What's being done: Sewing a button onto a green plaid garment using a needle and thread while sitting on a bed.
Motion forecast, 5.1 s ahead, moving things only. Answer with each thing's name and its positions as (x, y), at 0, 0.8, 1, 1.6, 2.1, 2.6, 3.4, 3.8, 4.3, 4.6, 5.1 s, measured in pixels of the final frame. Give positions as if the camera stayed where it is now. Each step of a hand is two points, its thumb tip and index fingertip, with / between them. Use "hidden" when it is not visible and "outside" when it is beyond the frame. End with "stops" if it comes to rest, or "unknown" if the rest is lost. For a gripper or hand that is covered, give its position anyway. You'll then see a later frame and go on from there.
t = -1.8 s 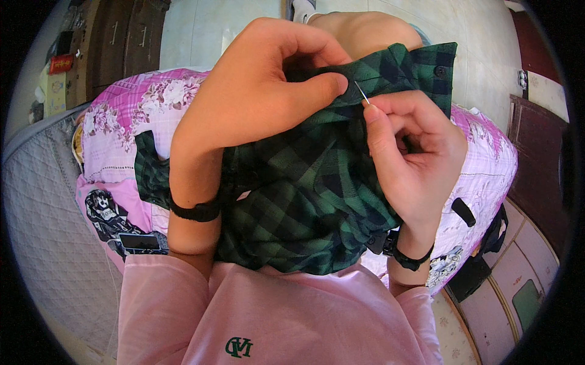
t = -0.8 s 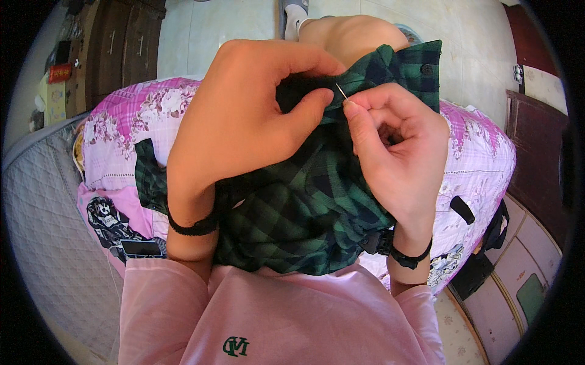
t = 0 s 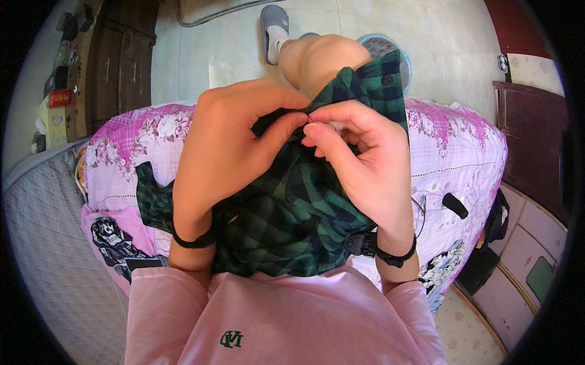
green plaid shirt: (297, 201) (300, 203) (296, 204) (304, 176) (307, 191) stops
threaded sewing needle: (308, 120) (313, 115) (303, 123) hidden hidden hidden hidden (405, 138) (390, 134) (384, 134) (388, 142)
small black button: hidden hidden hidden hidden hidden hidden hidden (377, 118) (376, 123) (377, 128) (388, 140)
left hand: (294, 115)/(297, 98) (299, 121)/(304, 109) (295, 121)/(306, 106) (285, 94)/(293, 75) (380, 166)/(382, 155) (383, 80)/(392, 70) (379, 75)/(378, 72) (372, 127)/(387, 108) (373, 141)/(375, 104) (373, 145)/(380, 112) (377, 151)/(389, 129)
right hand: (315, 129)/(311, 118) (361, 111)/(369, 106) (306, 134)/(321, 132) (371, 158)/(378, 160) (382, 157)/(405, 145) (468, 146)/(473, 142) (498, 160)/(497, 149) (416, 144)/(423, 133) (396, 145)/(408, 141) (393, 144)/(403, 140) (383, 138)/(392, 136)

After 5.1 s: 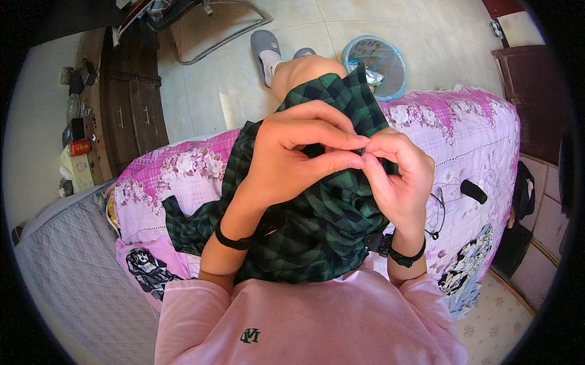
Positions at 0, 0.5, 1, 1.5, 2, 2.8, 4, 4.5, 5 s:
green plaid shirt: (306, 214) (306, 214) (306, 214) (299, 196) (297, 211) (292, 211) (294, 214) (298, 229) (318, 232)
threaded sewing needle: (364, 151) hidden hidden hidden (303, 144) (301, 144) (298, 145) (301, 144) (316, 149)
small black button: (361, 151) (395, 142) (415, 138) hidden hidden hidden hidden hidden hidden
left hand: (353, 162)/(358, 141) (377, 191)/(393, 188) (267, 91)/(273, 79) (279, 129)/(279, 134) (276, 144)/(272, 139) (275, 147)/(269, 139) (273, 150)/(265, 141) (278, 163)/(279, 156) (292, 187)/(295, 168)
right hand: (360, 149)/(366, 145) (376, 178)/(382, 166) (529, 157)/(522, 137) (434, 118)/(432, 97) (311, 151)/(316, 152) (310, 149)/(314, 151) (308, 151)/(313, 153) (311, 170)/(311, 153) (336, 151)/(343, 139)

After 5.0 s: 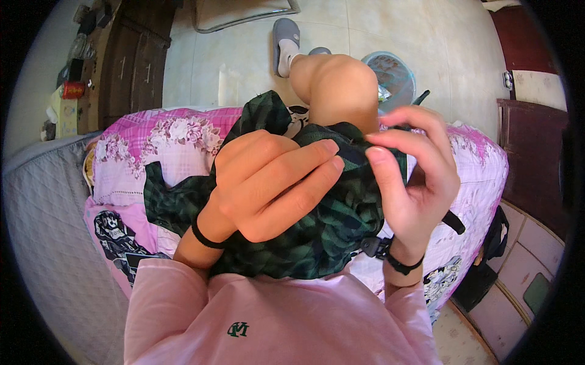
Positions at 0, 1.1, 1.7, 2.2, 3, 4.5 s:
green plaid shirt: (315, 228) (296, 205) (293, 206) (293, 205) (291, 207) (331, 219)
threaded sewing needle: (352, 141) hidden hidden hidden hidden (332, 176)
left hand: (315, 175)/(330, 155) (295, 133)/(296, 121) (282, 130)/(301, 123) (287, 139)/(296, 123) (299, 144)/(298, 120) (294, 194)/(305, 188)
right hand: (369, 148)/(381, 138) (504, 96)/(502, 99) (509, 106)/(506, 108) (512, 108)/(508, 110) (527, 107)/(526, 107) (353, 172)/(342, 161)

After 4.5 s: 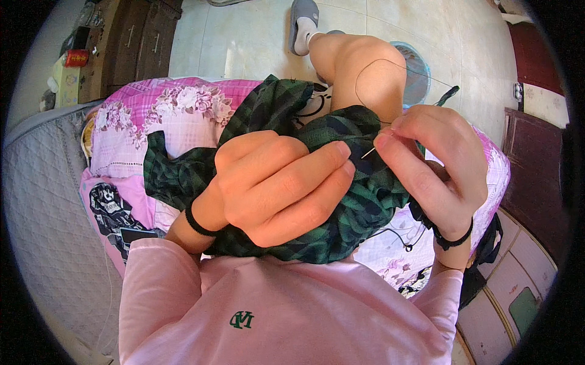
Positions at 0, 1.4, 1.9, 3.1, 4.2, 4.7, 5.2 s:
green plaid shirt: (352, 201) (311, 204) (315, 211) (327, 188) (310, 198) (311, 201) (317, 199)
threaded sewing needle: (369, 152) (356, 145) hidden hidden (353, 136) (347, 131) (348, 133)
small black button: hidden (356, 137) hidden (354, 122) (347, 127) (346, 128) (351, 136)
left hand: (323, 169)/(342, 162) (347, 138)/(316, 112) (351, 147)/(327, 125) (344, 128)/(346, 101) (329, 136)/(324, 119) stops
right hand: (388, 151)/(385, 136) (370, 135)/(371, 120) (365, 160)/(370, 144) (513, 170)/(516, 156) (365, 149)/(369, 141) (357, 146)/(360, 137) (369, 133)/(380, 125)

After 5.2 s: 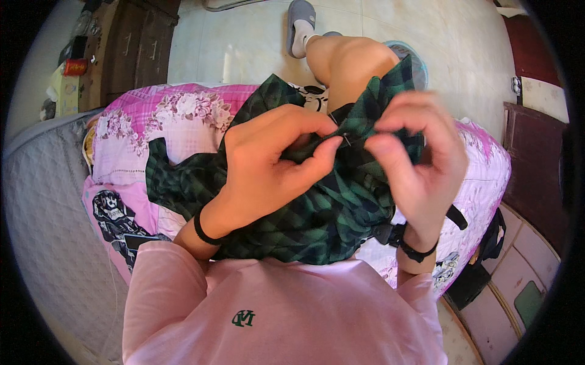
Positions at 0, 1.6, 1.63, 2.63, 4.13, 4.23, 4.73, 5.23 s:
green plaid shirt: (315, 201) (299, 200) (297, 200) (303, 199) (297, 200) (294, 196) (298, 183) (300, 190)
threaded sewing needle: (344, 135) hidden hidden (310, 102) hidden hidden hidden hidden
small black button: (346, 138) (323, 147) (323, 148) (321, 142) (323, 132) (316, 125) (307, 119) (316, 127)
left hand: (325, 137)/(318, 123) (311, 153)/(311, 132) (310, 155)/(311, 134) (304, 150)/(300, 133) (308, 135)/(304, 122) (305, 130)/(300, 119) (299, 123)/(295, 115) (303, 134)/(300, 122)
right hand: (364, 134)/(374, 126) (486, 18)/(488, 20) (488, 21)/(491, 23) (337, 107)/(333, 99) (350, 131)/(354, 115) (445, 83)/(433, 69) (546, 122)/(546, 120) (523, 115)/(520, 104)

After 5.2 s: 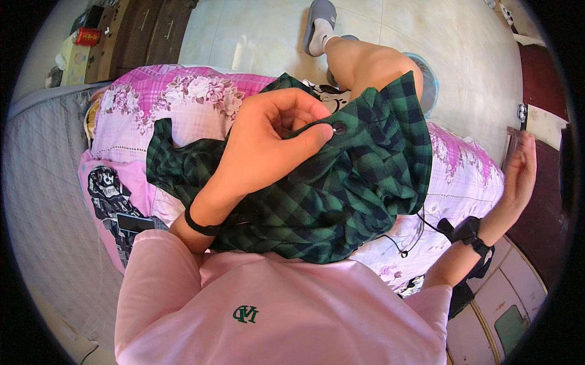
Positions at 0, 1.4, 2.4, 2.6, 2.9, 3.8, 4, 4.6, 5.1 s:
green plaid shirt: (315, 187) (312, 211) (350, 156) (342, 158) (354, 217) (315, 197) (319, 199) stops
threaded sewing needle: hidden (339, 136) (352, 155) (355, 160) (359, 166) hidden hidden (358, 123) (349, 129)
small black button: (339, 128) hidden hidden hidden hidden (346, 143) (351, 144) (349, 149) (347, 146)
left hand: (326, 133)/(325, 120) (320, 138)/(320, 125) (333, 194)/(354, 182) (333, 192)/(352, 180) (332, 185)/(356, 174) (333, 148)/(329, 129) (328, 150)/(325, 130) (330, 150)/(329, 137) (331, 149)/(328, 136)
right hand: (528, 146)/(527, 135) (352, 145)/(354, 144) (371, 194)/(403, 162) (382, 182)/(395, 169) (374, 163)/(380, 157) (522, 149)/(524, 146) (519, 149)/(519, 140) (382, 120)/(378, 105) (368, 126)/(367, 118)

